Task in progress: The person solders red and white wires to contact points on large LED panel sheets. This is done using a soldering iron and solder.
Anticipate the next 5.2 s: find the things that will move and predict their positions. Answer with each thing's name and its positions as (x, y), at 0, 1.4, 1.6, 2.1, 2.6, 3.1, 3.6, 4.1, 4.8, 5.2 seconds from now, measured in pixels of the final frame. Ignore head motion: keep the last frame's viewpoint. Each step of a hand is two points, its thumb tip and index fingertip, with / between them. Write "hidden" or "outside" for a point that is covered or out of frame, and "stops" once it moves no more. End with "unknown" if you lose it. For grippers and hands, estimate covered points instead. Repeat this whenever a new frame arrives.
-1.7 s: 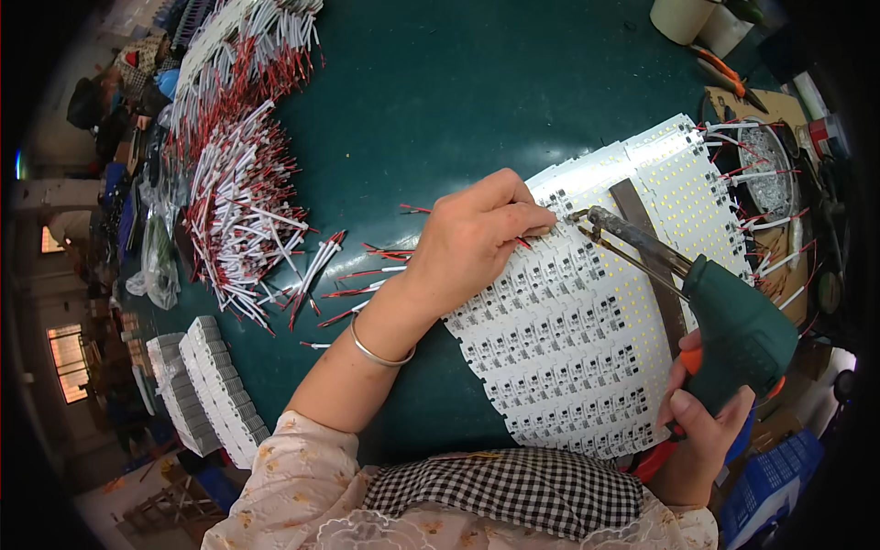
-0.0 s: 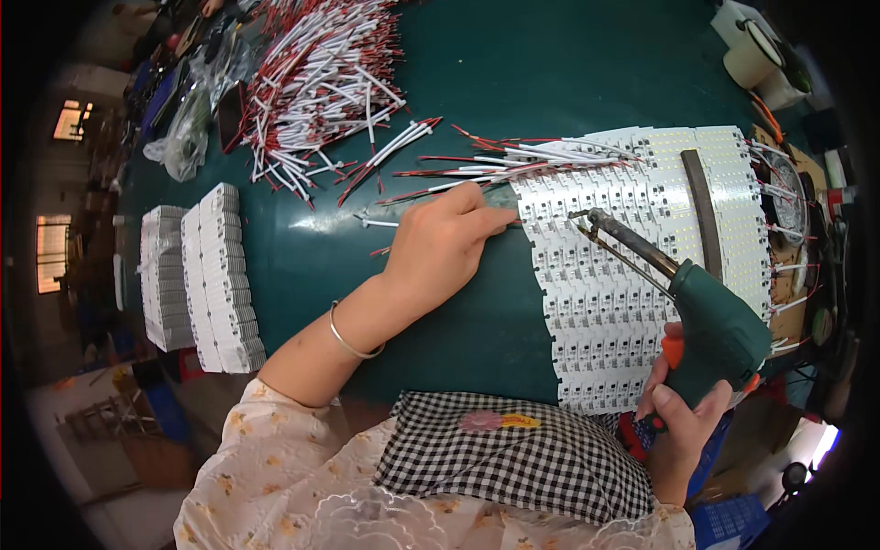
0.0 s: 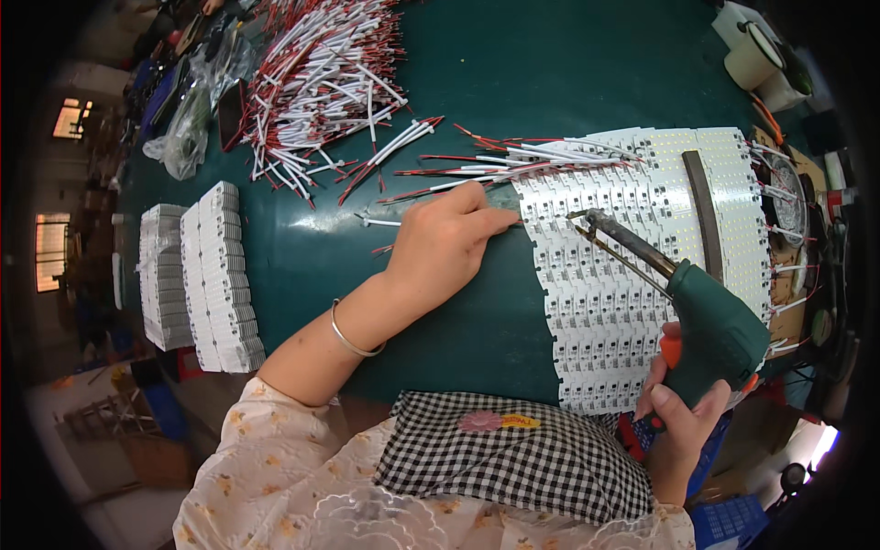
green soldering gun: (711, 319) (666, 300) (693, 297) (682, 319) (670, 326) (706, 310) (733, 289) (756, 306) (751, 307) (745, 306)
white-sleeved red wire: (447, 235) (449, 224) (450, 224) (452, 225) (453, 226) (445, 227) (423, 237) stops
white-sleeved red wire: (392, 224) (392, 224) (392, 224) (392, 224) (392, 224) (392, 224) (389, 227) (422, 204) (513, 222) (503, 218)
left hand: (486, 229)/(509, 220) (492, 229)/(518, 216) (492, 229)/(518, 216) (498, 229)/(519, 224) (499, 232)/(519, 227) (498, 232)/(520, 226) (359, 232)/(353, 219) (439, 200)/(437, 182) (536, 225)/(554, 208) (518, 223)/(539, 209)
right hand: (662, 383)/(684, 322) (615, 360)/(632, 317) (636, 355)/(653, 311) (629, 374)/(649, 335) (613, 382)/(632, 344) (645, 371)/(665, 316) (678, 357)/(696, 294) (697, 367)/(718, 300) (697, 362)/(711, 304) (691, 360)/(702, 304)

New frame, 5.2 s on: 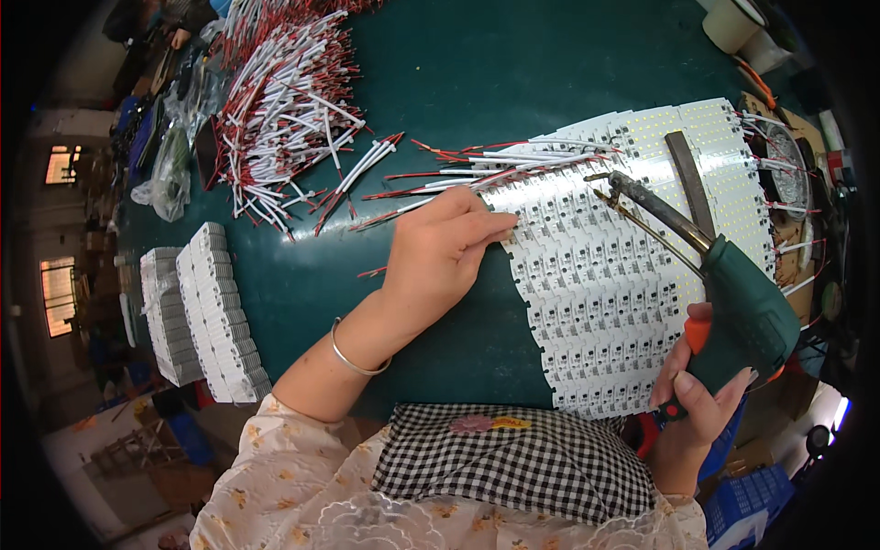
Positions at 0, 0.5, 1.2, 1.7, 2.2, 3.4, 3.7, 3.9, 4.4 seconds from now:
green soldering gun: (747, 302) (697, 308) (686, 306) (707, 317) (682, 321) hidden hidden hidden hidden
white-sleeved red wire: (474, 234) (469, 237) (470, 238) (471, 239) (473, 244) (483, 238) (447, 241) stops
bunch of red and white wires: hidden hidden hidden hidden hidden hidden hidden (247, 91) (275, 71)
left hand: (494, 234)/(513, 218) (496, 231)/(506, 221) (498, 231)/(508, 221) (497, 235)/(508, 224) (500, 241)/(514, 234) (472, 252)/(477, 240) (312, 158)/(311, 135) (253, 94)/(242, 72) (302, 72)/(287, 55)
right hand: (687, 368)/(701, 300) (638, 377)/(659, 316) (624, 371)/(641, 321) (645, 379)/(666, 326) (623, 387)/(642, 342) (831, 299)/(833, 272) (829, 291)/(837, 266) (825, 311)/(838, 280) (811, 344)/(828, 310)

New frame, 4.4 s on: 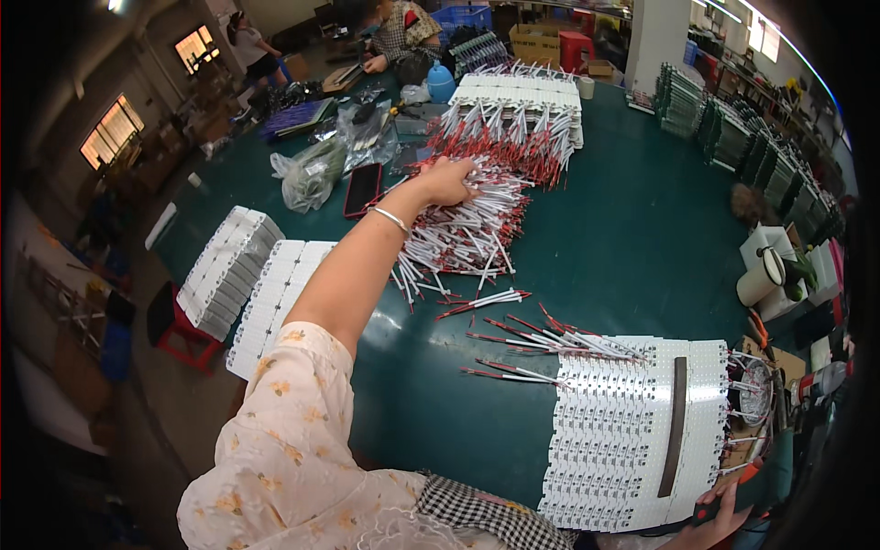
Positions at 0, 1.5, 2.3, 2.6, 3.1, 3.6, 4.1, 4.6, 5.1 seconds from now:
green soldering gun: (770, 474) (678, 413) (680, 407) (682, 406) (683, 408) (681, 408) (703, 422) (696, 445) (693, 470)
bunch of red and white wires: (461, 181) (569, 346) (583, 371) (586, 377) (593, 348) (546, 405) (442, 334) (480, 322) (508, 352)
left hand: (478, 199)/(473, 175) (538, 267)/(571, 300) (593, 363)/(613, 373) (603, 388)/(618, 391) (571, 307)/(594, 320) (564, 425)/(584, 410) (468, 322)/(463, 303) (511, 317)/(508, 313) (534, 363)/(545, 348)
right hand: (736, 480)/(754, 462) (593, 438)/(643, 401) (604, 426)/(646, 393) (602, 426)/(650, 392) (609, 431)/(650, 399) (608, 442)/(653, 402) (645, 446)/(679, 415) (641, 478)/(671, 441) (641, 503)/(666, 464)

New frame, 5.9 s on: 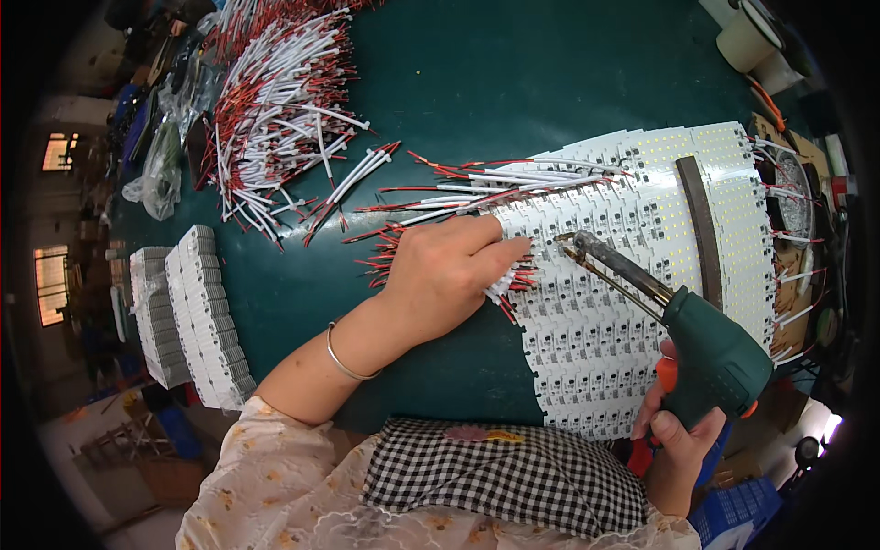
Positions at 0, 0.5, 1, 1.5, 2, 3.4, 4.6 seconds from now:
green soldering gun: (715, 351) (705, 338) (700, 338) (700, 339) (700, 340) (724, 340) (722, 351)
right hand: (659, 415)/(675, 345) (647, 405)/(663, 343) (638, 404)/(657, 344) (638, 404)/(659, 344) (637, 404)/(660, 343) (663, 404)/(683, 341) (658, 412)/(674, 361)

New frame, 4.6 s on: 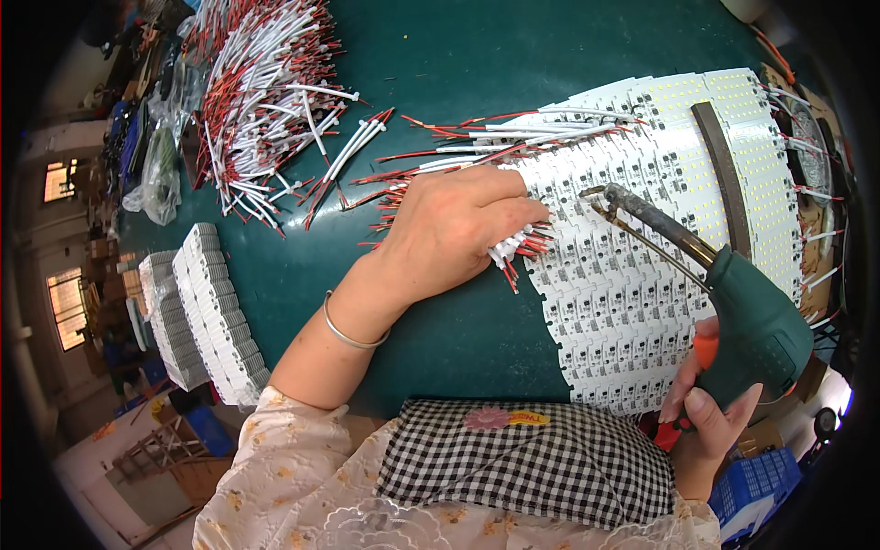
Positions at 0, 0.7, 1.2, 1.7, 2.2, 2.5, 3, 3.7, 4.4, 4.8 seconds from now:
green soldering gun: (756, 316) (782, 313) (762, 313) (730, 308) (756, 305) (757, 315) (734, 328) (762, 321) (790, 318) (778, 319)
bunch of red and white wires: (465, 228) (478, 225) (477, 225) (481, 229) (483, 230) (483, 228) (481, 229) (478, 230) (488, 214) (500, 222)
left hand: (503, 222)/(535, 212) (517, 223)/(546, 202) (515, 213)/(547, 192) (519, 219)/(543, 201) (520, 222)/(554, 196) (524, 215)/(545, 197) (531, 230)/(552, 207) (528, 228)/(548, 208) (525, 201)/(553, 184) (534, 210)/(566, 193)
right hand: (692, 386)/(705, 327) (725, 384)/(738, 307) (705, 382)/(717, 313) (666, 383)/(682, 322) (690, 373)/(707, 312) (697, 382)/(712, 319) (669, 395)/(687, 333) (695, 388)/(715, 323) (734, 391)/(747, 313) (724, 387)/(737, 319)

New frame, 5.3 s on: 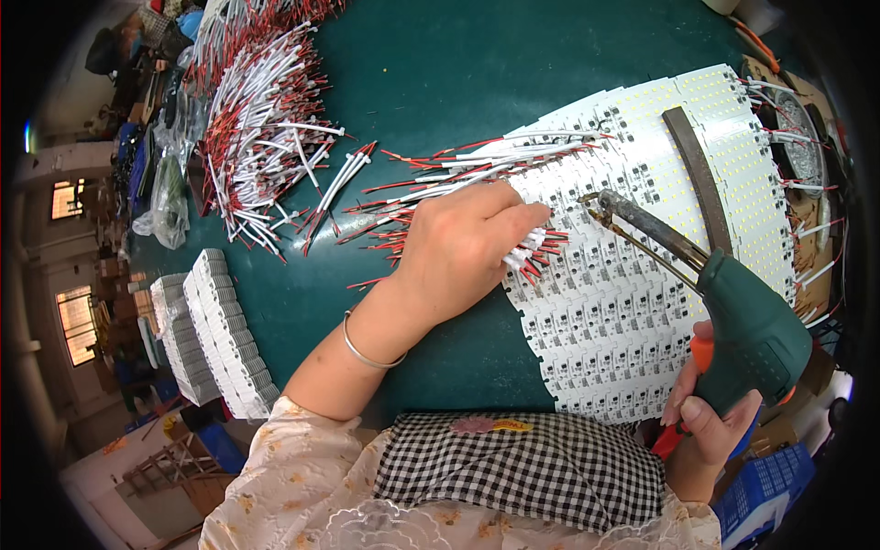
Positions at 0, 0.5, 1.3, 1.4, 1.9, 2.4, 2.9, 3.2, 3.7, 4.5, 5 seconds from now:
green soldering gun: (753, 320) (728, 311) (753, 315) (757, 318) (727, 333) (755, 332) (789, 325) (782, 324) (754, 326) (758, 314) (764, 332)
bunch of red and white wires: (473, 245) (471, 245) (472, 244) (472, 243) (474, 245) (475, 248) (459, 230) (477, 235) (485, 238) stops
left hand: (510, 231)/(539, 213) (517, 236)/(536, 212) (513, 232)/(535, 208) (517, 231)/(538, 209) (521, 242)/(539, 222) (521, 241)/(541, 221) (502, 207)/(522, 177) (517, 225)/(544, 204) (523, 224)/(555, 206) (521, 231)/(558, 205) (534, 232)/(559, 210)
right hand: (690, 393)/(711, 322) (664, 392)/(687, 320) (691, 383)/(711, 318) (693, 390)/(715, 324) (663, 406)/(681, 346) (685, 400)/(707, 339) (727, 397)/(747, 318) (720, 397)/(739, 324) (695, 394)/(715, 327) (693, 379)/(711, 322) (701, 398)/(721, 335)

